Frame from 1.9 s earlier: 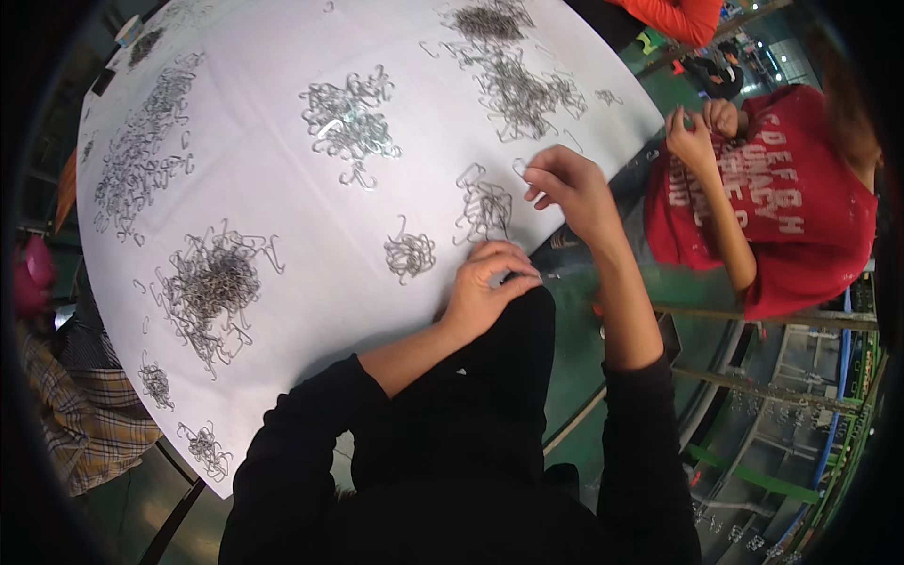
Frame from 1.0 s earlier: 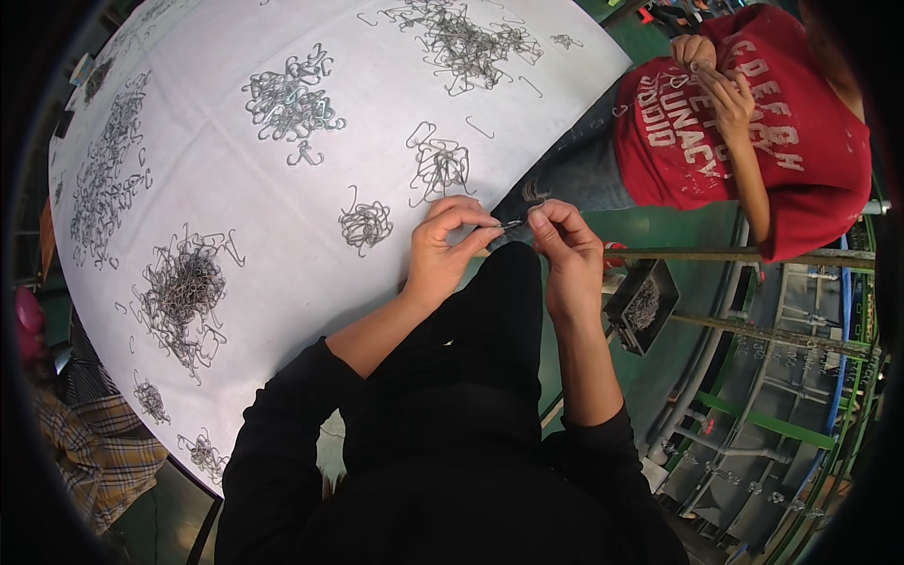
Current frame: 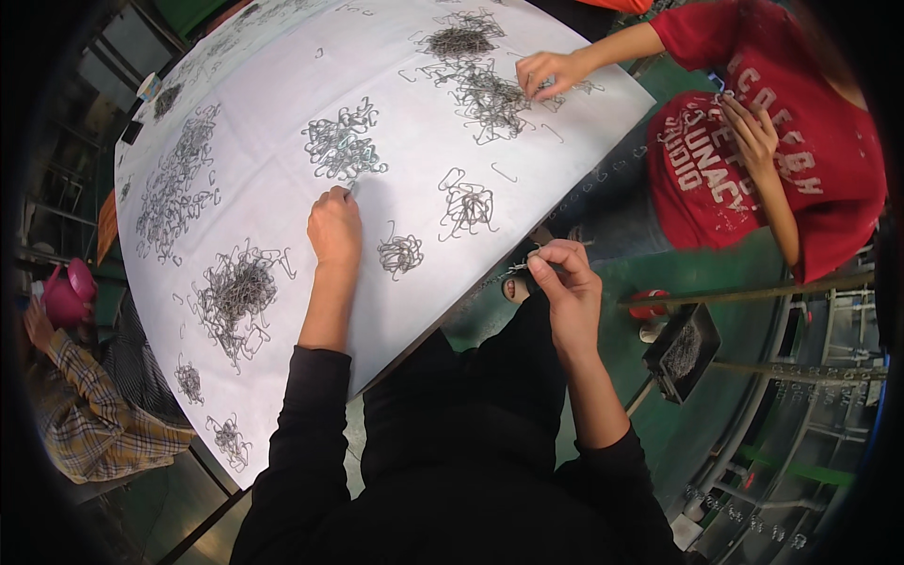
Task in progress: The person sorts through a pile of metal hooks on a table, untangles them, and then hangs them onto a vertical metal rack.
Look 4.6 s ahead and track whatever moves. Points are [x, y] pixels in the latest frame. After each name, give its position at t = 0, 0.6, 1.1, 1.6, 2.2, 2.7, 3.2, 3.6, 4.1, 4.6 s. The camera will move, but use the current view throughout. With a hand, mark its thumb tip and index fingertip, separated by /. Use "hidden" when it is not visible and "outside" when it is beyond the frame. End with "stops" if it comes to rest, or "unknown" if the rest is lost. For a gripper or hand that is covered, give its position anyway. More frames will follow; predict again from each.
long chain of linked metal hooks: [516, 268] [526, 249] [520, 266] [531, 267] [535, 267] [512, 269] [526, 259] [527, 261] [524, 266] [517, 270]
shiny flat metal hook: [352, 185] [533, 240] hidden hidden hidden hidden hidden hidden hidden hidden
thin wire hook: hidden hidden hidden hidden [406, 135] [399, 137] [534, 200] [543, 256] hidden hidden
left hand: [353, 197]/[348, 197] [515, 248]/[519, 240] [515, 263]/[520, 258] [525, 267]/[525, 261] [527, 267]/[526, 262] [522, 269]/[523, 258] [515, 262]/[519, 257] [513, 264]/[516, 258] [481, 239]/[485, 221] [357, 198]/[349, 197]
right hand: [529, 263]/[534, 258] [520, 263]/[523, 257] [505, 144]/[496, 132] [509, 142]/[491, 127] [483, 133]/[462, 128] [406, 131]/[408, 129] [533, 204]/[532, 201] [546, 257]/[546, 257] [554, 262]/[557, 258] [545, 264]/[547, 258]

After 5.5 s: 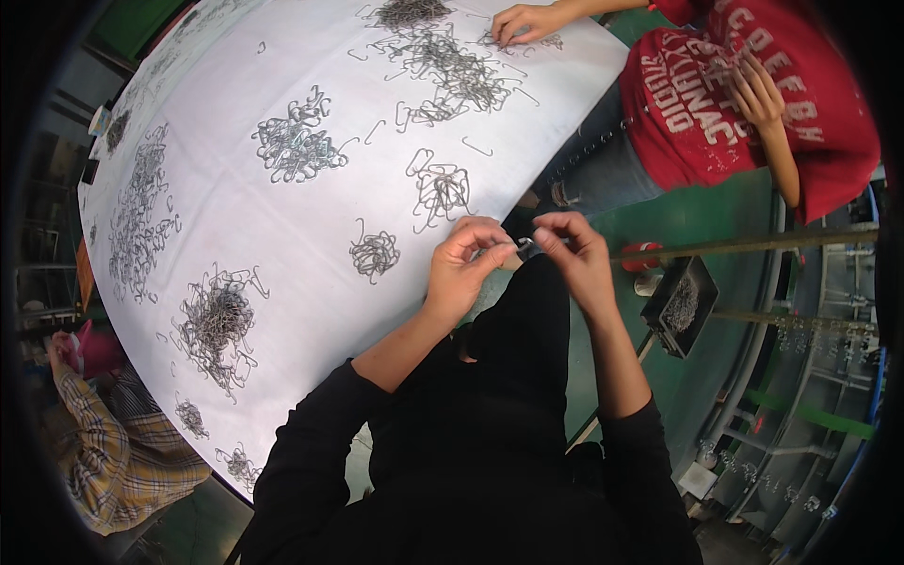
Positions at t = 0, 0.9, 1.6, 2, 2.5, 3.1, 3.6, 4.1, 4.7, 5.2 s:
long chain of linked metal hooks: [523, 247] [532, 256] [534, 259] [536, 261] [534, 260] [537, 261] [537, 257] [522, 258] [526, 261] [529, 263]
thin wire hook: hidden hidden hidden hidden [401, 117] [406, 120] [438, 116] [515, 140] [516, 149] [511, 155]
left hand: [510, 250]/[507, 242] [526, 261]/[522, 253] [527, 265]/[522, 256] [529, 265]/[524, 257] [531, 265]/[526, 258] [532, 266]/[526, 259] [525, 263]/[521, 255] [517, 261]/[514, 253] [518, 267]/[514, 256] [520, 269]/[515, 259]
right hand: [536, 233]/[536, 223] [494, 129]/[490, 118] [453, 150]/[424, 148] [460, 196]/[444, 188] [463, 189]/[452, 178] [423, 125]/[420, 120] [453, 111]/[451, 120] [513, 144]/[508, 143] [524, 159]/[523, 153] [524, 173]/[521, 162]

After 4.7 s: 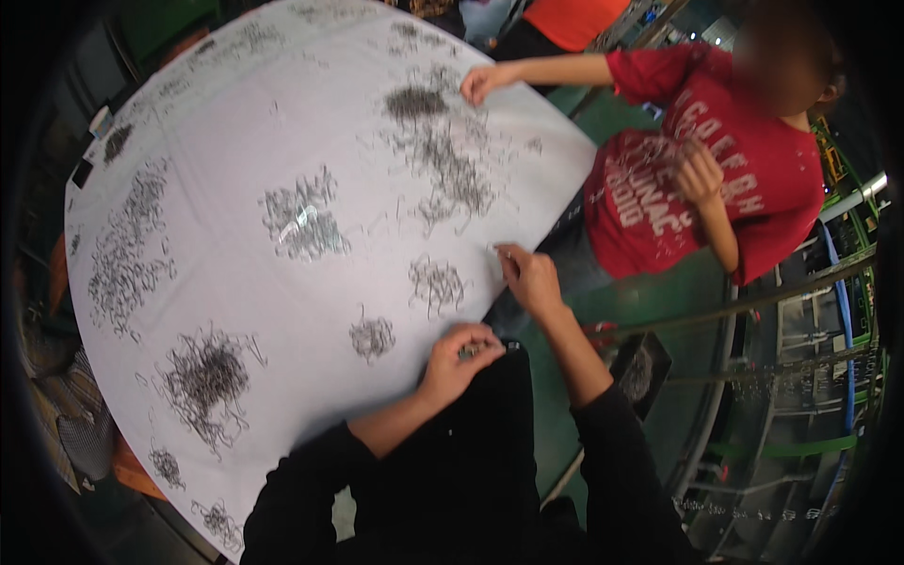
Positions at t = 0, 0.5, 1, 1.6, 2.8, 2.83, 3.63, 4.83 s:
long chain of linked metal hooks: [503, 347] [511, 360] [525, 375] [475, 347] [510, 305] [510, 305] [714, 413] [736, 545]
thin wire hook: [499, 250] [492, 254] [488, 253] [483, 249] [576, 320] [576, 321] hidden hidden
left hand: [496, 352]/[493, 343] [498, 354]/[495, 346] [502, 354]/[497, 347] [487, 345]/[484, 339] [516, 333]/[512, 329] [516, 333]/[512, 330] [494, 286]/[502, 273] [466, 264]/[472, 257]
right hand: [503, 257]/[502, 251] [501, 268]/[499, 259] [497, 274]/[493, 255] [483, 265]/[485, 255] [559, 323]/[557, 324] [560, 322]/[558, 323] unknown

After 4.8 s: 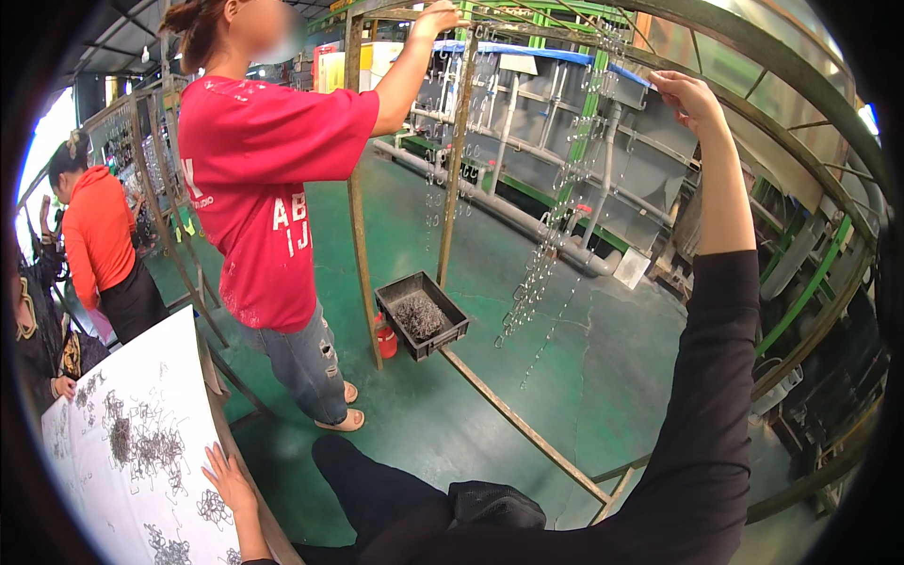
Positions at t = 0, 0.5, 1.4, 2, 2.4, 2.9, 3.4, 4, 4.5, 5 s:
long chain of linked metal hooks: [590, 254] [591, 221] [570, 194] [579, 197] [571, 196] [565, 245] stops
short chain of linked metal hooks: hidden hidden hidden hidden hidden hidden [552, 312] [546, 314] [555, 325] [539, 334]
left hand: [233, 469]/[231, 460] [231, 471]/[231, 471] [230, 469]/[231, 476] [230, 470]/[230, 474] [227, 471]/[229, 477] [230, 478]/[231, 478] [232, 480]/[234, 475] [235, 478]/[236, 473] [238, 490]/[239, 472] [240, 484]/[240, 474]
right hand: [650, 74]/[651, 78] [641, 54]/[646, 57] [629, 33]/[636, 33] [624, 26]/[625, 29] [625, 33]/[633, 38] [664, 90]/[666, 85] [558, 312]/[560, 300] [552, 298]/[555, 298] [565, 305]/[568, 305] [550, 314]/[551, 314]

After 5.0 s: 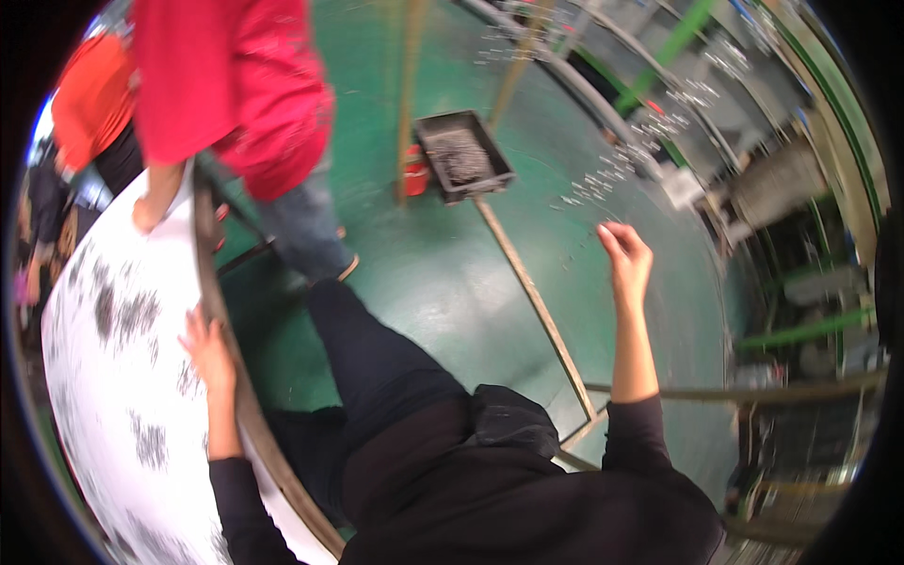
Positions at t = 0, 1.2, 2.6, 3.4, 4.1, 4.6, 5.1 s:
short chain of linked metal hooks: [581, 247] [239, 349] [218, 347] [228, 367] [232, 359] [231, 360] [225, 361]
thin wire hook: hidden hidden [148, 386] [148, 386] [162, 377] [198, 367] hidden
left hand: [215, 340]/[216, 328] [140, 388]/[139, 392] [207, 353]/[199, 354] [229, 367]/[220, 368] [234, 361]/[228, 363] [234, 367]/[227, 367] [218, 373]/[201, 368]
right hand: [603, 230]/[603, 231] [235, 332]/[234, 325] [229, 354]/[226, 349] [190, 327]/[187, 326] [175, 366]/[174, 360] [219, 357]/[224, 355] [221, 350]/[218, 346]

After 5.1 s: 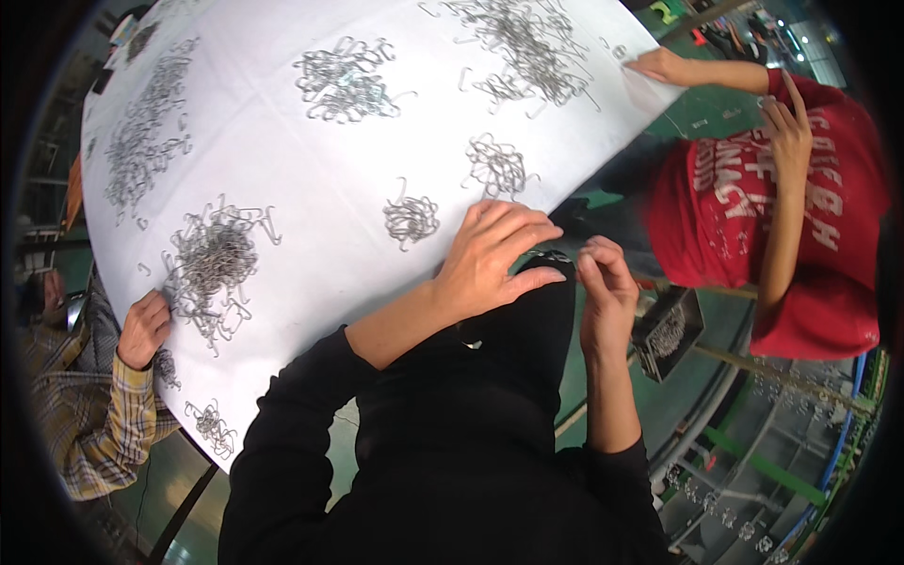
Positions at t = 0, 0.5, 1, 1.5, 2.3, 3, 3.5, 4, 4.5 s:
short chain of linked metal hooks: [555, 258] [554, 260] [539, 276] [538, 272] [543, 268] hidden hidden [547, 254] [571, 253]
shiny flat metal hook: hidden hidden hidden [355, 100] [569, 230] hidden hidden hidden hidden
thin wire hook: hidden [464, 78] [464, 78] [464, 78] [464, 78] [464, 78] [450, 83] [436, 88] [618, 233]
left hand: [554, 268]/[553, 235] [376, 103]/[361, 99] [360, 109]/[353, 104] [359, 100]/[353, 99] [551, 239]/[548, 230] [546, 252]/[547, 228] [562, 261]/[573, 238] [563, 260]/[566, 241] [555, 256]/[557, 246]
right hand: [580, 261]/[583, 256] [584, 260]/[589, 257] [568, 279]/[574, 275] [561, 272]/[567, 267] [559, 267]/[564, 260] [454, 158]/[429, 121] [442, 184]/[424, 166] [442, 97]/[454, 103] [617, 238]/[613, 235]

